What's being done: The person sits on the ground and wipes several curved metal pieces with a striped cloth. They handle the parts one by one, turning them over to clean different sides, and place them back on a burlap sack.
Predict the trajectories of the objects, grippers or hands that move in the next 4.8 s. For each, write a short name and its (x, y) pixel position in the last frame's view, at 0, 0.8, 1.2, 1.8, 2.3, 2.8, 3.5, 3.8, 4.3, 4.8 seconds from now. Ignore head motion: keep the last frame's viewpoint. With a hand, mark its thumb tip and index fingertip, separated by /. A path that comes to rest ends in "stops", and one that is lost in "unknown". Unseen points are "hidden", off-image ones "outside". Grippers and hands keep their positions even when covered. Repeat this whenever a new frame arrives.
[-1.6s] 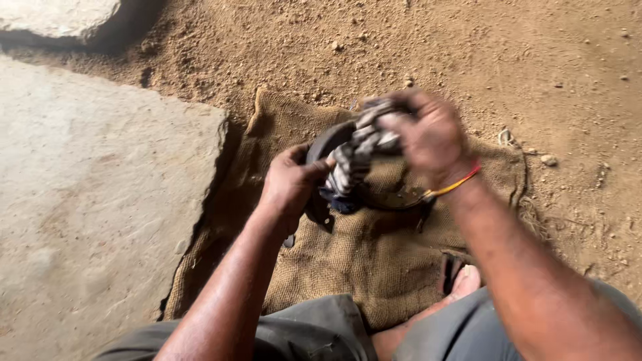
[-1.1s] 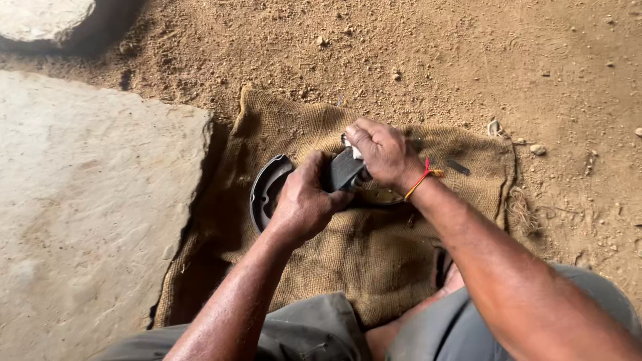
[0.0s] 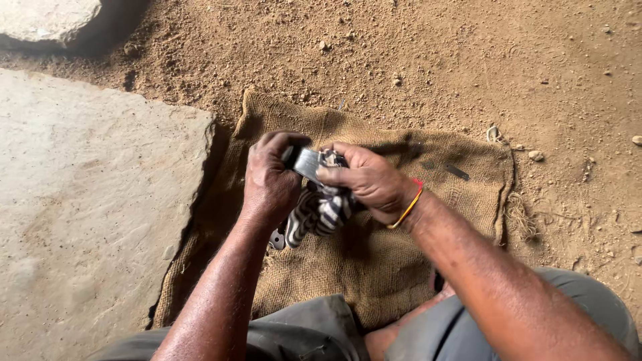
curved dark metal brake shoe: (306, 162) (273, 133) (294, 172) (300, 177) (319, 145) (330, 152) (308, 167) (321, 168) (320, 168) (305, 183)
navy and white striped cloth: (323, 201) (322, 198) (323, 126) (321, 124) (341, 172) (343, 183) (337, 180) (340, 190) (345, 186) (343, 156)
left hand: (304, 161)/(303, 141) (265, 131)/(279, 139) (264, 131)/(320, 136) (277, 134)/(315, 155) (285, 138)/(293, 175) (287, 139)/(306, 162) (323, 180)/(312, 165) (333, 183)/(313, 174) (322, 181)/(312, 172) (293, 140)/(315, 153)
right hand: (321, 171)/(309, 163) (328, 162)/(336, 158) (301, 192)/(294, 155) (304, 191)/(297, 168) (372, 122)/(355, 111) (370, 123)/(367, 120) (330, 164)/(319, 145) (353, 127)/(348, 125) (343, 140)/(341, 136) (370, 122)/(360, 114)

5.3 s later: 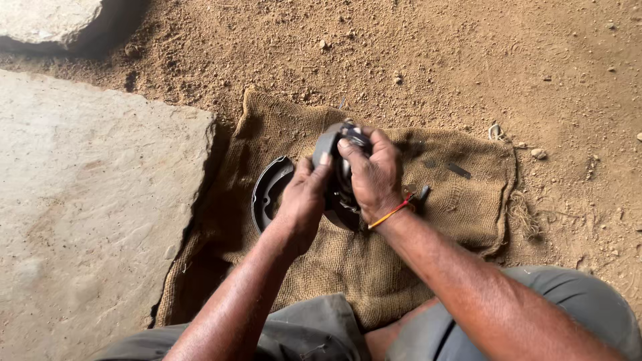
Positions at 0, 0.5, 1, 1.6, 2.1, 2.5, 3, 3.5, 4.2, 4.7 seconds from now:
curved dark metal brake shoe: (327, 165) (296, 160) (290, 174) (260, 155) (301, 173) (291, 175) (275, 166) (264, 158) (306, 184) (288, 175)
navy and white striped cloth: (351, 148) (317, 180) (340, 172) (341, 190) (330, 159) (300, 170) (302, 205) (315, 224) (329, 209) (310, 230)
left hand: (323, 157)/(330, 154) (286, 143)/(295, 146) (268, 134)/(287, 148) (236, 126)/(260, 134) (279, 141)/(309, 158) (274, 147)/(300, 161) (254, 136)/(281, 152) (242, 137)/(267, 148) (301, 152)/(314, 153) (292, 150)/(289, 147)
right hand: (344, 141)/(346, 134) (321, 183)/(305, 181) (342, 145)/(338, 136) (345, 172)/(338, 167) (336, 141)/(325, 129) (314, 180)/(304, 166) (306, 206)/(301, 199) (314, 209)/(302, 221) (326, 168)/(324, 149) (313, 227)/(298, 223)

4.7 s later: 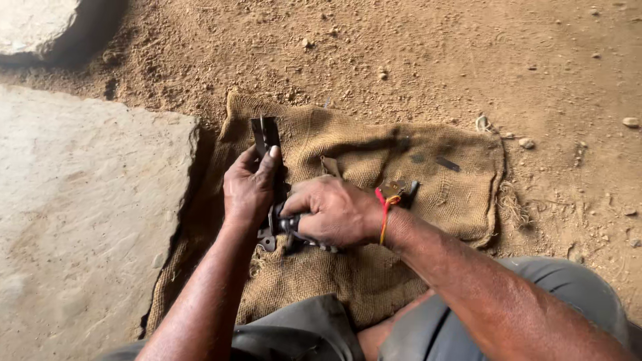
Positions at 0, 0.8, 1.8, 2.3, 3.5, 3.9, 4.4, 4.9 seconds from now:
curved dark metal brake shoe: (275, 175) (280, 163) (336, 205) (320, 209) (313, 181) (306, 171) (316, 178) (311, 191)
navy and white striped cloth: (297, 231) (304, 204) (339, 148) (332, 169) (334, 181) (332, 176) (337, 184) (329, 192)
left hand: (277, 150)/(276, 147) (273, 146)/(280, 150) (332, 182)/(339, 193) (325, 180)/(330, 189) (307, 155)/(319, 151) (293, 143)/(309, 145) (305, 148)/(321, 165) (316, 159)/(317, 188)
right hand: (299, 228)/(285, 224) (288, 195)/(283, 184) (328, 140)/(329, 130) (320, 147)/(325, 142) (324, 138)/(330, 129) (339, 123)/(331, 116) (345, 117)/(347, 126) (320, 150)/(325, 152)

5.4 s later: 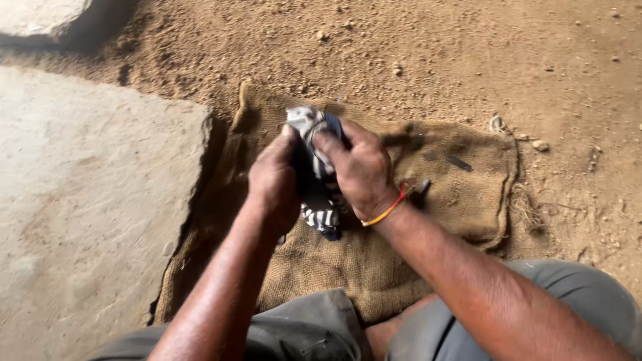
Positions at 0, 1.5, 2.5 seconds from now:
curved dark metal brake shoe: (309, 178) (256, 158) (241, 155)
navy and white striped cloth: (319, 165) (321, 199) (351, 190)
left hand: (285, 130)/(307, 131) (218, 109)/(252, 106) (200, 111)/(233, 103)
right hand: (314, 136)/(311, 133) (338, 185)/(323, 186) (382, 163)/(378, 157)

